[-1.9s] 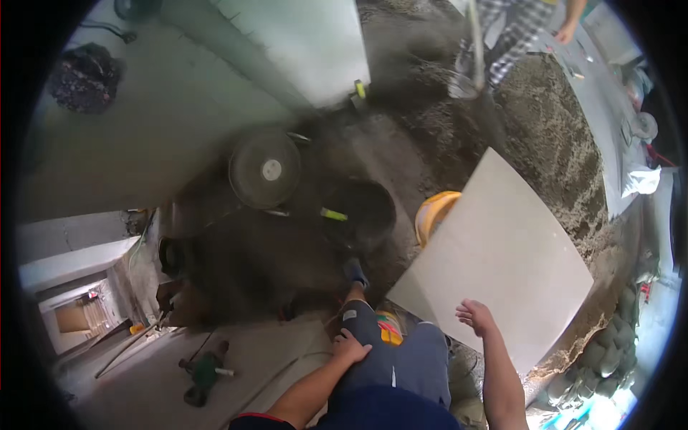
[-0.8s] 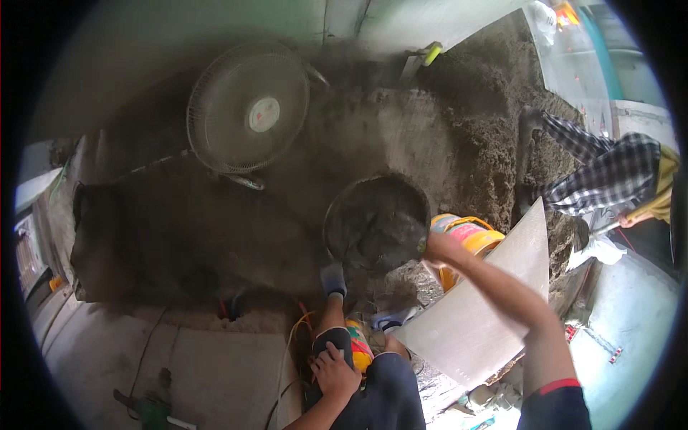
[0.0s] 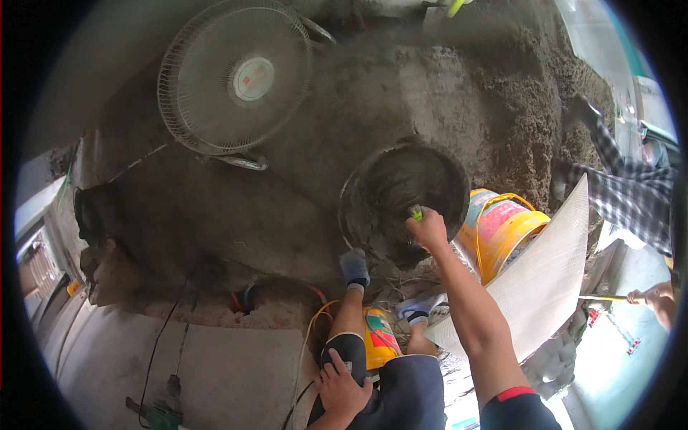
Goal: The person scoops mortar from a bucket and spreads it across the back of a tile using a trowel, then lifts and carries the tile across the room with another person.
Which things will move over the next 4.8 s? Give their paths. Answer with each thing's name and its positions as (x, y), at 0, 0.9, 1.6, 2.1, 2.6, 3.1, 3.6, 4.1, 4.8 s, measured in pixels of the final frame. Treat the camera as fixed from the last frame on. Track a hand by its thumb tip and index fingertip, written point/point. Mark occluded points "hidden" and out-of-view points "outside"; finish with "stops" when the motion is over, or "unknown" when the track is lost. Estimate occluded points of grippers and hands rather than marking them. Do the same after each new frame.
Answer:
trowel with green handle: (413, 204) (415, 249) (542, 348) (460, 233) (409, 213) (409, 207) (401, 225) (531, 332) (499, 251)
left hand: (367, 382)/(329, 351) (372, 378)/(341, 354) (366, 373)/(346, 350) (372, 373)/(342, 349) (368, 379)/(332, 353) (367, 383)/(331, 353) (372, 377)/(342, 352) (367, 372)/(346, 346) (373, 371)/(343, 345)
right hand: (411, 220)/(415, 218) (437, 301)/(440, 286) (529, 362)/(533, 362) (492, 279)/(497, 274) (414, 234)/(421, 231) (419, 226)/(424, 215) (439, 268)/(440, 253) (528, 352)/(533, 349) (510, 302)/(514, 291)

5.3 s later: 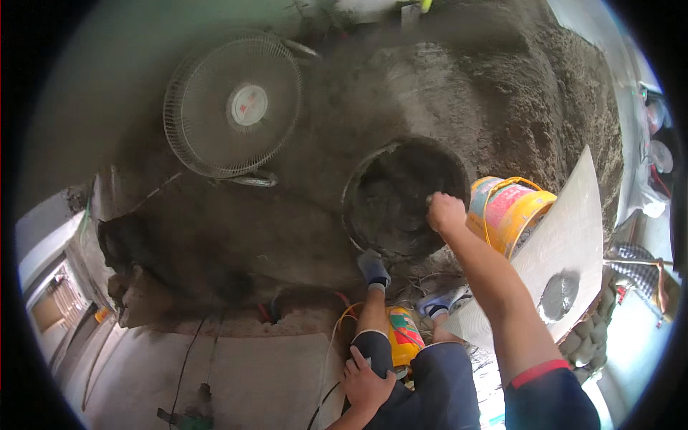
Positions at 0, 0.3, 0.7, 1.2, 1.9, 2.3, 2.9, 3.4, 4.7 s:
trowel with green handle: (424, 202) (415, 197) (414, 199) (425, 216) (564, 326) (573, 332) (441, 173) (428, 197) (457, 261)
left hand: (389, 371)/(352, 348) (383, 374)/(346, 347) (382, 374)/(348, 346) (389, 371)/(358, 348) (389, 366)/(367, 340) (383, 366)/(357, 340) stops
right hand: (435, 206)/(437, 204) (410, 213)/(415, 211) (411, 228)/(415, 223) (429, 261)/(435, 248) (553, 355)/(562, 350) (553, 351)/(555, 349) (457, 199)/(457, 188) (433, 214)/(441, 211) (475, 302)/(475, 287)

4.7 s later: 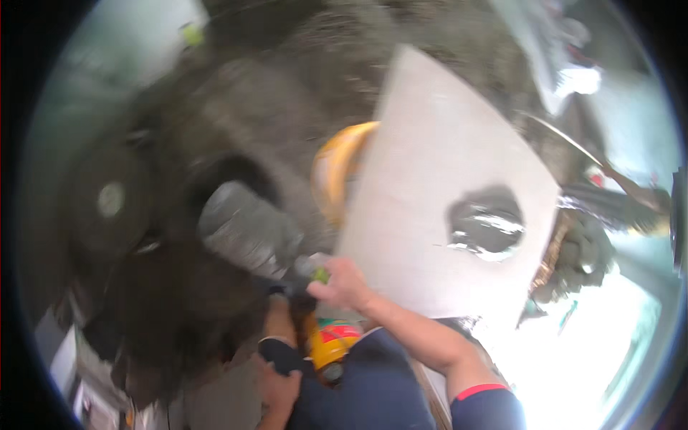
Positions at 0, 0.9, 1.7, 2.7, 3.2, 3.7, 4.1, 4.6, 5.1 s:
trowel with green handle: (273, 247) (472, 237) (259, 211) (275, 256) (505, 250) (509, 242) (459, 261) (453, 260) (450, 254)
left hand: (297, 371)/(257, 354) (292, 367)/(255, 348) (301, 374)/(264, 356) (305, 368)/(265, 349) (298, 363)/(258, 345) (335, 361)/(289, 348) (337, 363)/(297, 341) (333, 357)/(300, 328) (347, 357)/(313, 334)
right hand: (318, 282)/(320, 265) (470, 279)/(467, 275) (262, 221)/(272, 217) (318, 286)/(315, 272) (505, 288)/(512, 279) (509, 257)/(497, 265) (466, 281)/(467, 285) (453, 282)/(441, 296) (458, 276)/(462, 276)

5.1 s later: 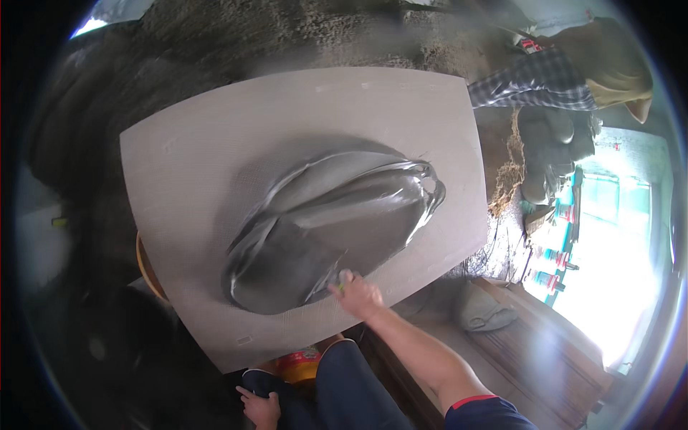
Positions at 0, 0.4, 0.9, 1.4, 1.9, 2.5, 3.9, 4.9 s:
trowel with green handle: (310, 264) (421, 191) (426, 175) (290, 199) (277, 247) (302, 143) (300, 142) (462, 191)
right hand: (329, 285)/(346, 275) (423, 212)/(430, 215) (438, 189)/(424, 204) (311, 216)/(321, 236) (299, 263)/(320, 249) (321, 154)/(324, 180) (305, 151)/(302, 175) (463, 194)/(455, 204)

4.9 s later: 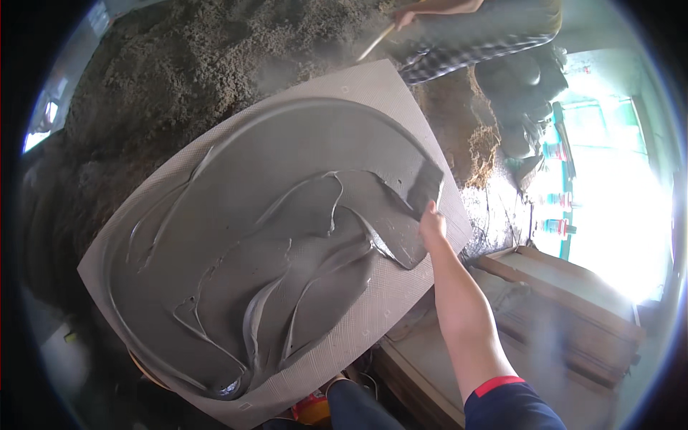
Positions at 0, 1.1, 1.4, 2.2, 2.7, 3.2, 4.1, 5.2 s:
trowel with green handle: (426, 193) (347, 271) (440, 243) (362, 129) (335, 131) (284, 150) (293, 141) (439, 108)
right hand: (428, 198)/(424, 210) (358, 302)/(373, 301) (441, 260)/(441, 268) (377, 134)/(366, 158) (356, 152)/(367, 150) (296, 166)/(303, 180) (306, 164)/(324, 162) (434, 120)/(443, 125)

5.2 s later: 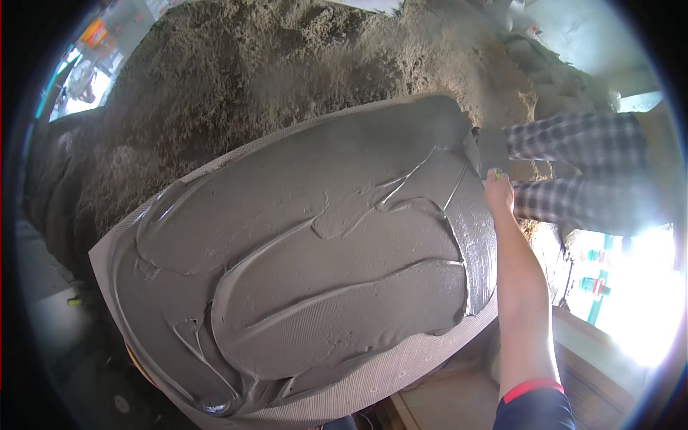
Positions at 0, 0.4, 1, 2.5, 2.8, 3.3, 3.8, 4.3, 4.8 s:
trowel with green handle: (493, 155) (451, 129) (453, 140) (321, 149) (361, 123) (370, 147) (186, 234) (339, 149) (140, 295)
right hand: (487, 169)/(495, 175) (463, 135)/(458, 143) (473, 157)/(467, 161) (355, 164)/(360, 154) (389, 134)/(395, 135) (392, 165)/(389, 177) (219, 256)/(227, 229) (356, 166)/(359, 175) (159, 317)/(171, 299)

